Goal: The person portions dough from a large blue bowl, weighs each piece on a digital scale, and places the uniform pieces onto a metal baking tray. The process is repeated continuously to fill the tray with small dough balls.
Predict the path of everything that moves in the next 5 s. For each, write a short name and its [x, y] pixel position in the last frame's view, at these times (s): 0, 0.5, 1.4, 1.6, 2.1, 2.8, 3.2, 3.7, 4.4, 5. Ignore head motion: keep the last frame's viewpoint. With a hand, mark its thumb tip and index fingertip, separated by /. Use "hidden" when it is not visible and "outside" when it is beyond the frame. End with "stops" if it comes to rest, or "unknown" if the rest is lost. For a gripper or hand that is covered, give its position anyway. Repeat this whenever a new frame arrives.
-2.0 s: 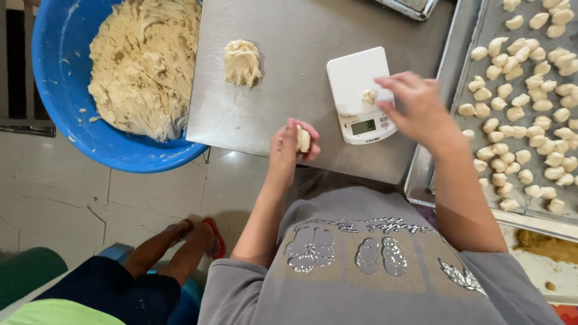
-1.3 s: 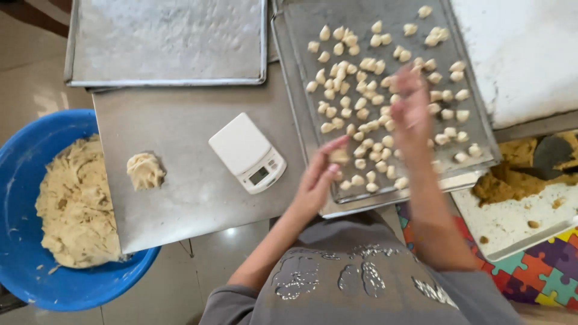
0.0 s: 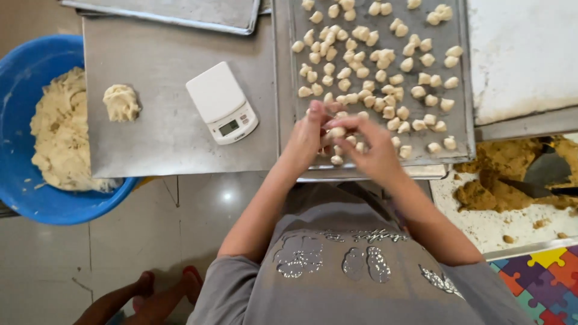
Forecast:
hand-sized dough lump: [336, 134] [342, 141] [344, 133] [352, 131] [306, 125] [280, 149] [234, 146] hidden hidden hidden
elongated dough piece: hidden hidden hidden hidden [532, 101] [432, 3] outside hidden hidden hidden
small dough ball: hidden hidden hidden hidden hidden hidden hidden [215, 94] [196, 100] [195, 114]
left hand: [322, 116]/[326, 102] [333, 141]/[332, 153] [339, 123]/[337, 139] [344, 128]/[353, 138] [303, 116]/[321, 97] [277, 141]/[284, 139] [231, 133]/[247, 139] [166, 119]/[179, 121] [161, 111]/[175, 112] [190, 121]/[200, 121]
right hand: [328, 146]/[329, 124] [330, 146]/[329, 137] [333, 140]/[328, 117] [339, 137]/[339, 125] [536, 104]/[492, 76] outside outside [261, 28]/[267, 27] [263, 74]/[273, 77] [209, 122]/[204, 110]

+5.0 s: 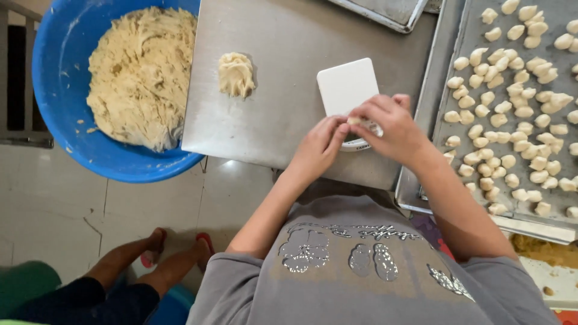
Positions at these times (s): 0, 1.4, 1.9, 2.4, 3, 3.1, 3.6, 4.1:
hand-sized dough lump: hidden hidden hidden hidden [293, 89] [280, 59] outside [320, 113]
left hand: [347, 126]/[349, 127] [309, 122]/[324, 122] [317, 125]/[330, 124] [322, 121]/[334, 121] [298, 90]/[308, 87] [286, 64]/[297, 59] [247, 1]/outside [317, 113]/[335, 75]
right hand: [351, 127]/[353, 114] [368, 308]/[390, 245] unknown

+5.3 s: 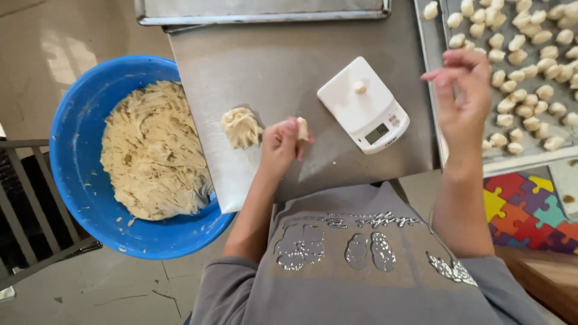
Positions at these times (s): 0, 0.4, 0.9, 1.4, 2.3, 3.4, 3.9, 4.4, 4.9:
hand-sized dough lump: [302, 129] hidden hidden hidden [338, 149] [331, 160] [352, 144] [378, 123] hidden
left hand: [295, 123]/[317, 142] [311, 116]/[326, 105] [350, 119]/[351, 140] [337, 123]/[344, 146] [336, 143]/[341, 153] [340, 163]/[330, 181] [355, 130]/[348, 129] [368, 118]/[371, 130] [340, 121]/[340, 115]
right hand: [435, 81]/[427, 90] [373, 92]/[371, 75] [344, 143]/[345, 117] [451, 130]/[446, 122] unknown

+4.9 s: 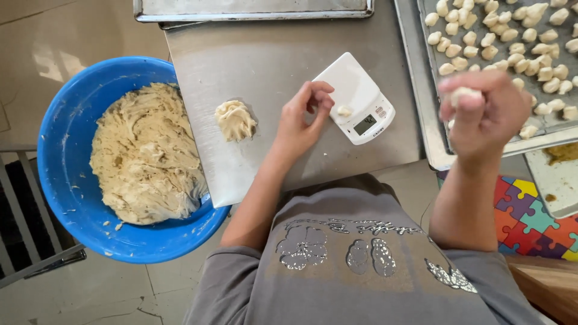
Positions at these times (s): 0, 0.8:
small dough ball: [344, 111] [440, 70]
small dough ball: [464, 96] [360, 62]
left hand: [331, 102]/[331, 96] [319, 110]/[319, 126]
right hand: [463, 103]/[442, 88] [434, 69]/[436, 58]

